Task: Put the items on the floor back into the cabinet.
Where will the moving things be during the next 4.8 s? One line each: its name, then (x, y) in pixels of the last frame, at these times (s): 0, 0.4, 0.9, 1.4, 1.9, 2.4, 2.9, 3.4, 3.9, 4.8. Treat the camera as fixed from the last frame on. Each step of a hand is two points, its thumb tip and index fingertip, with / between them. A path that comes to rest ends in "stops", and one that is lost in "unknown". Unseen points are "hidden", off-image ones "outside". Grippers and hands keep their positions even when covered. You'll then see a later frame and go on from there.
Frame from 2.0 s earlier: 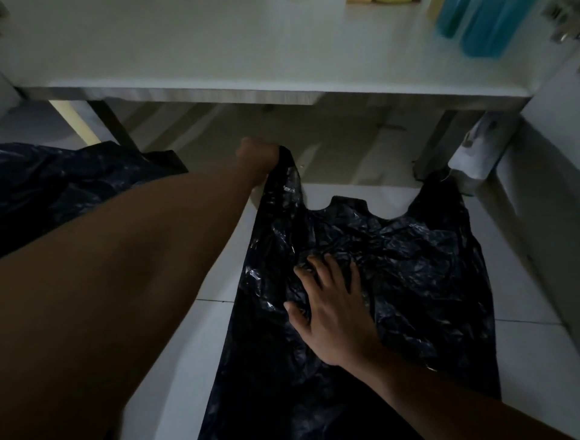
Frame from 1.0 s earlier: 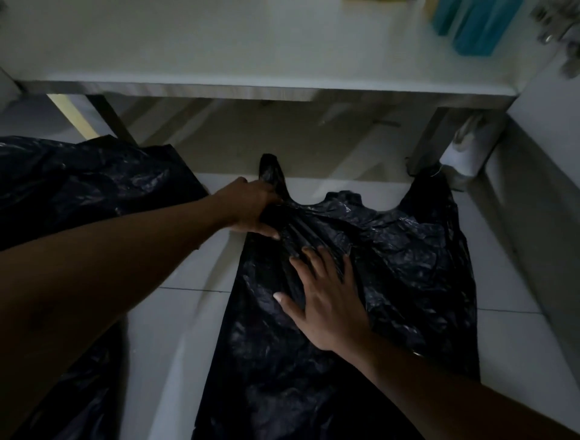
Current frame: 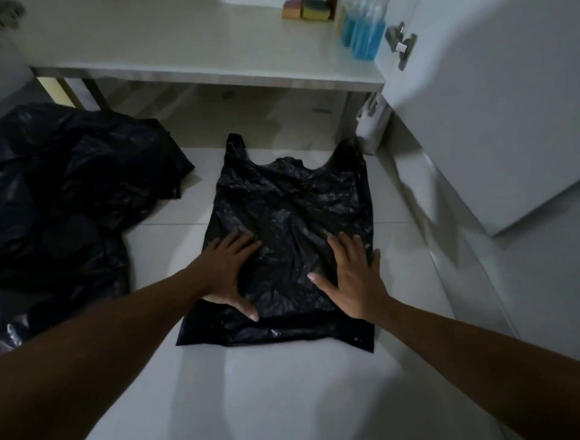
black plastic bag: (288, 249) (289, 234) (288, 246) (287, 257) (289, 254) (241, 239) stops
black plastic bag: (68, 213) (68, 213) (68, 213) (68, 213) (68, 213) (68, 213) outside outside outside hidden
left hand: (257, 319)/(261, 239) (259, 303)/(263, 224) (283, 341)/(290, 260) (292, 316)/(282, 250) (277, 323)/(266, 243) (216, 256)/(204, 206) outside outside outside outside
right hand: (311, 274)/(329, 237) (329, 265)/(338, 225) (340, 353)/(348, 340) (331, 313)/(334, 306) (316, 269)/(330, 239) (231, 199)/(244, 179) (32, 189)/(57, 183) outside/(5, 211) outside/(5, 86) (83, 89)/(90, 59)

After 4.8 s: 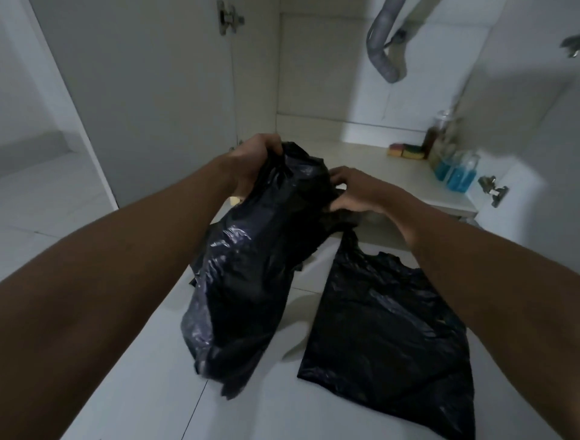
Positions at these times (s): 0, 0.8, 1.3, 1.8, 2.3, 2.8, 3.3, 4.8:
black plastic bag: (254, 259) (408, 279) (429, 241) (433, 184) (396, 277) (385, 309) (385, 323) (386, 341)
left hand: (281, 156)/(291, 169) (376, 156)/(389, 164) (413, 170)/(402, 169) (417, 158)/(400, 140) (353, 320)/(346, 303) (316, 339)/(317, 329) (339, 376)/(316, 356) (377, 332)/(363, 296)
right hand: (324, 209)/(323, 193) (518, 191)/(540, 206) (541, 169)/(533, 160) (526, 173)/(529, 165) (468, 347)/(456, 319) (464, 401)/(447, 379) (456, 439)/(463, 426) (348, 238)/(355, 232)

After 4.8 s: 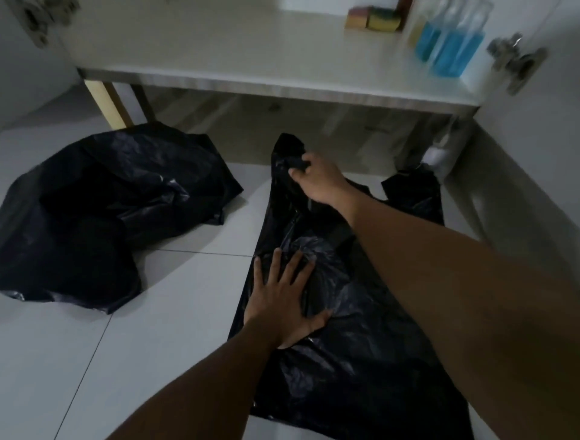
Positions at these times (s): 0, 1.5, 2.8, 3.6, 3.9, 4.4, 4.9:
black plastic bag: (349, 299) (351, 286) (355, 285) (355, 285) (353, 283) (352, 286) (356, 285)
right hand: (288, 167)/(302, 156) (331, 206)/(343, 208) (435, 176)/(433, 163) (445, 171)/(440, 148) (455, 166)/(452, 167) (398, 170)/(418, 178) (423, 174)/(426, 170)

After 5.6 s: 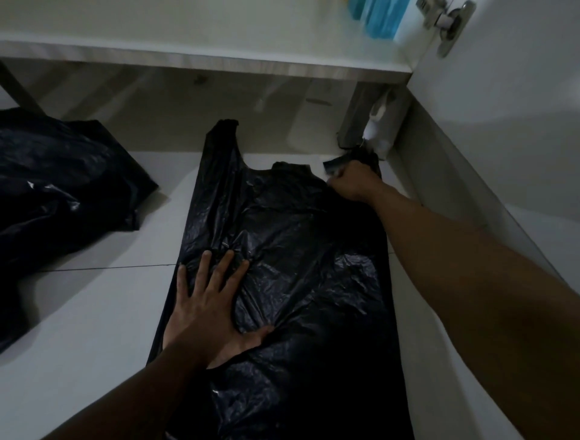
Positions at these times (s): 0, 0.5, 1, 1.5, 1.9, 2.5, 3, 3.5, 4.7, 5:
black plastic bag: (290, 286) (291, 287) (292, 294) (287, 295) (288, 300) (282, 315) stops
black plastic bag: (50, 195) (50, 195) (50, 195) (50, 195) (50, 195) (50, 195) (79, 207) (39, 165) (45, 85) (121, 105)
left hand: (275, 325)/(244, 254) (275, 325)/(244, 252) (278, 339)/(243, 255) (248, 324)/(223, 260) outside/(203, 350) outside outside outside unknown
right hand: (328, 181)/(336, 185) (348, 174)/(349, 176) (297, 298)/(325, 240) (305, 423)/(313, 304) outside/(341, 364) (35, 246)/(78, 192) outside outside unknown

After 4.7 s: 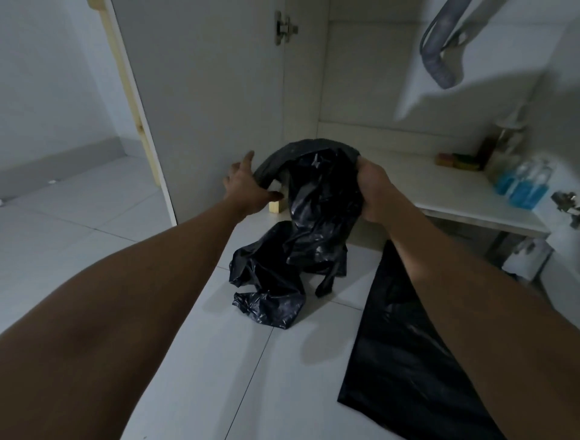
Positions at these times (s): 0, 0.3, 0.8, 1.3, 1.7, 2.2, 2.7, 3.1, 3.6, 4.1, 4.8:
black plastic bag: (317, 204) (352, 219) (444, 267) (503, 228) (454, 316) (440, 356) (439, 364) (436, 365) (445, 367) (446, 366) (431, 363)
left hand: (283, 196)/(257, 160) (310, 180)/(308, 176) (520, 153)/(460, 179) (445, 245)/(452, 290) (415, 304)/(397, 292) (387, 337)/(379, 334) (375, 351)/(377, 332) (365, 343)/(367, 337) (406, 363)/(389, 333) (453, 407)/(429, 340) (516, 387)/(471, 333)
right hand: (344, 158)/(325, 167) (428, 174)/(425, 176) (497, 194)/(488, 198) outside/(561, 192) (543, 347)/(541, 338) (536, 393)/(531, 389) (542, 435)/(557, 415) outside/(554, 438) (527, 422)/(554, 414) (491, 394)/(505, 383) (497, 301)/(504, 310)

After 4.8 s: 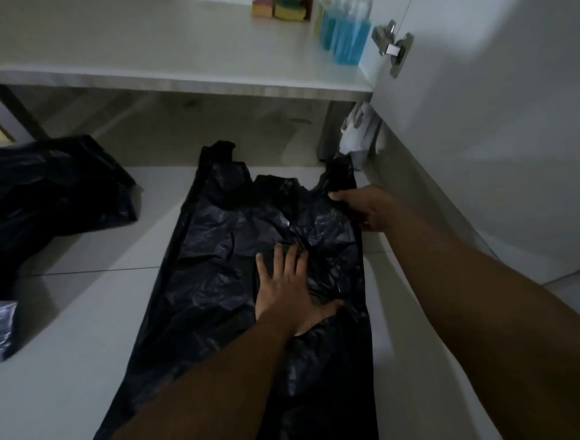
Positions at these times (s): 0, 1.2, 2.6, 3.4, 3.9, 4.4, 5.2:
black plastic bag: (263, 299) (269, 269) (265, 281) (271, 304) (186, 327) stops
black plastic bag: (50, 200) (50, 200) (50, 200) (50, 200) (50, 200) (92, 229) (75, 215)
left hand: (344, 299)/(303, 246) (350, 299)/(304, 240) (351, 304)/(303, 240) (290, 272)/(260, 247) (82, 181)/(54, 145) outside outside
right hand: (326, 198)/(337, 204) (343, 127)/(350, 127) (326, 196)/(329, 184) (319, 287)/(326, 233) (232, 200)/(236, 150) outside outside

